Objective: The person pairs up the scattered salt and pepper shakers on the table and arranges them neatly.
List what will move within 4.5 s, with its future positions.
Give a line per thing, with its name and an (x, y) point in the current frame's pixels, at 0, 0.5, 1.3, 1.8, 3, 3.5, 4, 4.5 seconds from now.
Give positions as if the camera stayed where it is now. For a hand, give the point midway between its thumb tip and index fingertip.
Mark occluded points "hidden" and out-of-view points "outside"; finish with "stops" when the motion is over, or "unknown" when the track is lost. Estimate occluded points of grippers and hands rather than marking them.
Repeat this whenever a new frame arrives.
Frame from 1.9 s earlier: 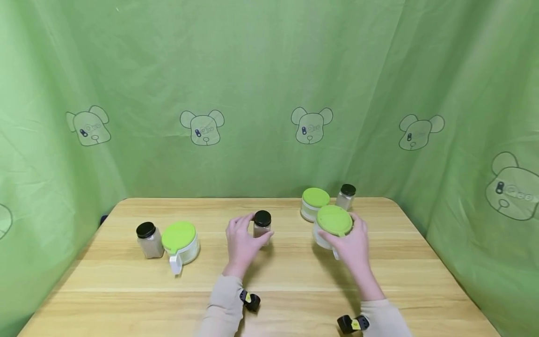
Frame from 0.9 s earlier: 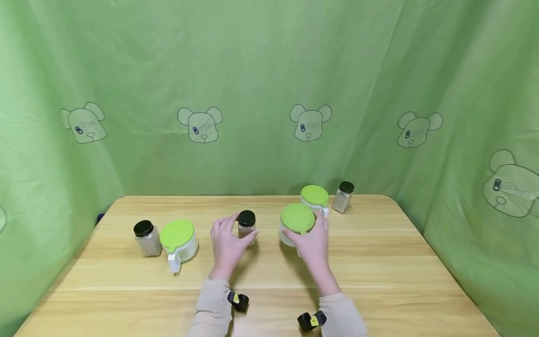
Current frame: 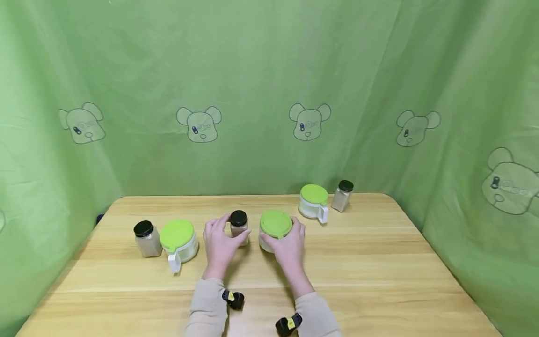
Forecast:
seasoning pot with green lid: (275, 230) (273, 234) (270, 235) (268, 235) (263, 236) (261, 236) (260, 237) hidden
right hand: (290, 225) (287, 227) (284, 229) (281, 230) (277, 231) stops

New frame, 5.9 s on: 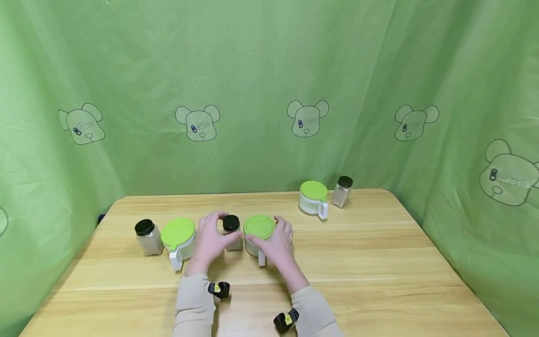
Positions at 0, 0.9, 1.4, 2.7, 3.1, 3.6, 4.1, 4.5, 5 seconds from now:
left hand: (249, 221) (255, 212) (268, 214) (314, 239) (327, 247) (329, 251) (326, 252) (323, 244) (323, 230)
right hand: (275, 225) (288, 211) (302, 210) (332, 207) (338, 204) (336, 200) (329, 193) stops

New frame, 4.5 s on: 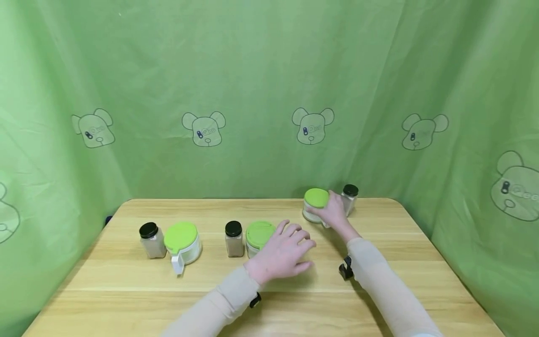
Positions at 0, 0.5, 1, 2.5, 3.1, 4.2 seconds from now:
seasoning pot with green lid: (317, 205) (317, 205) (320, 207) (345, 226) (357, 230) (365, 233)
left hand: (326, 252) (325, 238) (323, 228) (330, 207) (342, 201) (355, 193)
right hand: (331, 199) (332, 200) (336, 202) (358, 218) (371, 223) (378, 226)

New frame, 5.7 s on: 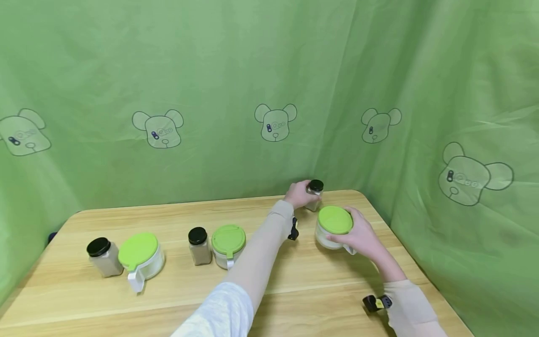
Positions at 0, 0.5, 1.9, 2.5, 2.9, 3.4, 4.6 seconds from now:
glass shaker with black cap: (314, 195) (314, 195) (305, 192) (300, 197) (296, 203) (293, 206) (291, 224)
left hand: (330, 190) (330, 191) (320, 186) (315, 190) (312, 196) (308, 199) (306, 216)

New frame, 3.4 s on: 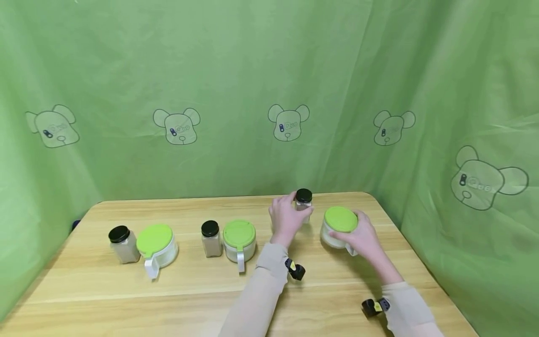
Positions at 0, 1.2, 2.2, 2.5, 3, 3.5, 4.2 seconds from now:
seasoning pot with green lid: (339, 227) (345, 225) (335, 231) (330, 231) (327, 233) stops
glass shaker with black cap: (303, 204) (301, 221) (300, 230) (300, 229) (297, 231) stops
left hand: (318, 199) (315, 215) (315, 223) (315, 223) (313, 224) (314, 226) (314, 229)
right hand: (353, 220) (360, 219) (350, 226) (345, 226) (341, 228) stops

